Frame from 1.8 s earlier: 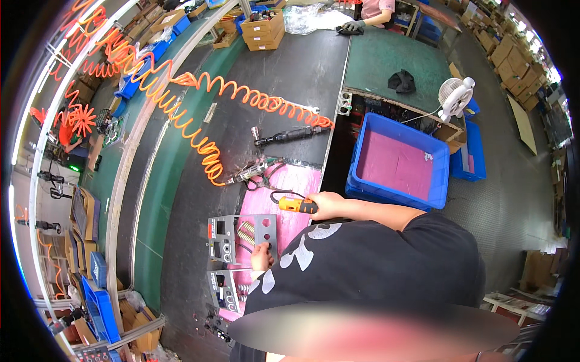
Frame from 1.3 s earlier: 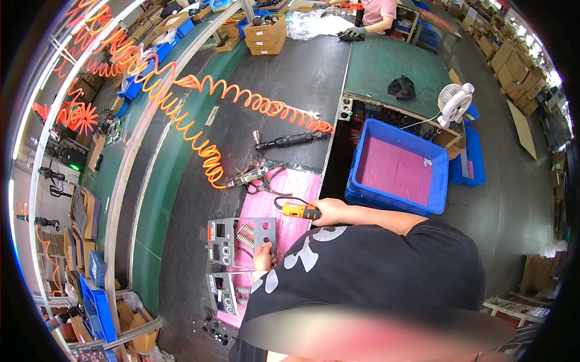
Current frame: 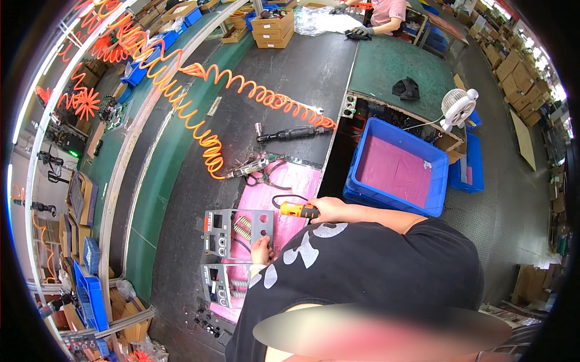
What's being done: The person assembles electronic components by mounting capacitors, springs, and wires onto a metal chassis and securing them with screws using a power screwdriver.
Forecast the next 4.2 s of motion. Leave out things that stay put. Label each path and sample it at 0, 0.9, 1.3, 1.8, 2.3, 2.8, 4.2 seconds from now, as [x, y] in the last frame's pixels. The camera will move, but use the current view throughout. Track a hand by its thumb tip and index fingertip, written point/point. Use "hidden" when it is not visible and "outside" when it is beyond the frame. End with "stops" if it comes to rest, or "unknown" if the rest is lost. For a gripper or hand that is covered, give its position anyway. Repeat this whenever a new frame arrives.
orange and black power screwdriver: hidden [301, 212] [304, 211] [302, 210] [298, 208] [289, 211] [282, 225]
left hand: [269, 235]/[269, 237] [270, 236]/[271, 237] [272, 236]/[274, 236] [271, 235]/[273, 236] [269, 235]/[272, 236] [267, 245]/[270, 247] [272, 260]/[274, 261]

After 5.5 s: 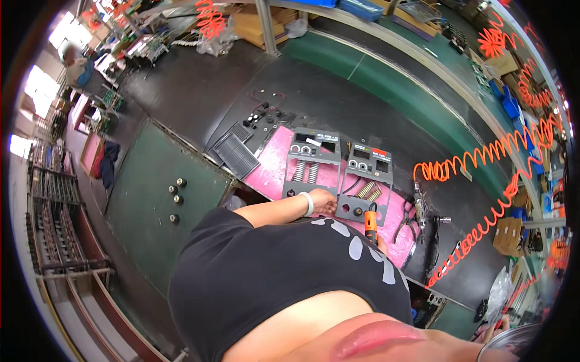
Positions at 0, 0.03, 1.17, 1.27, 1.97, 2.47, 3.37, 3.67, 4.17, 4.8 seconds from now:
orange and black power screwdriver: [371, 230] [371, 230] [415, 257] [424, 270] [461, 288] hidden hidden hidden hidden hidden
left hand: [336, 198]/[336, 201] [336, 199]/[336, 201] [340, 193]/[341, 197] [347, 195]/[347, 199] [369, 226]/[368, 227] [343, 220]/[340, 222] [209, 133]/[211, 139] [205, 136]/[203, 143] stops
right hand: [365, 241]/[375, 233] [366, 241]/[376, 234] [410, 256]/[408, 257] [423, 267]/[421, 269] [456, 282]/[461, 290] [455, 185]/[455, 182] [355, 0]/outside outside outside outside

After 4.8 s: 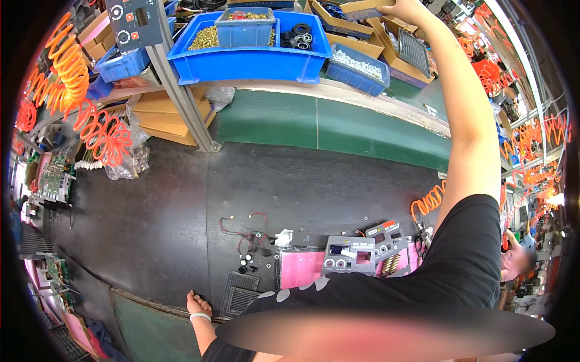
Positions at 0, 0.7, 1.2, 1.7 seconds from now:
shallow brown ESN cardboard box: [366, 8] [372, 7] [362, 3] [399, 94]
left hand: [192, 288]/[197, 298] [194, 288]/[197, 298] [193, 288]/[197, 298] [188, 281]/[192, 281]
right hand: [385, 9]/[391, 2] [386, 10]/[384, 3] outside [418, 156]/[430, 149]

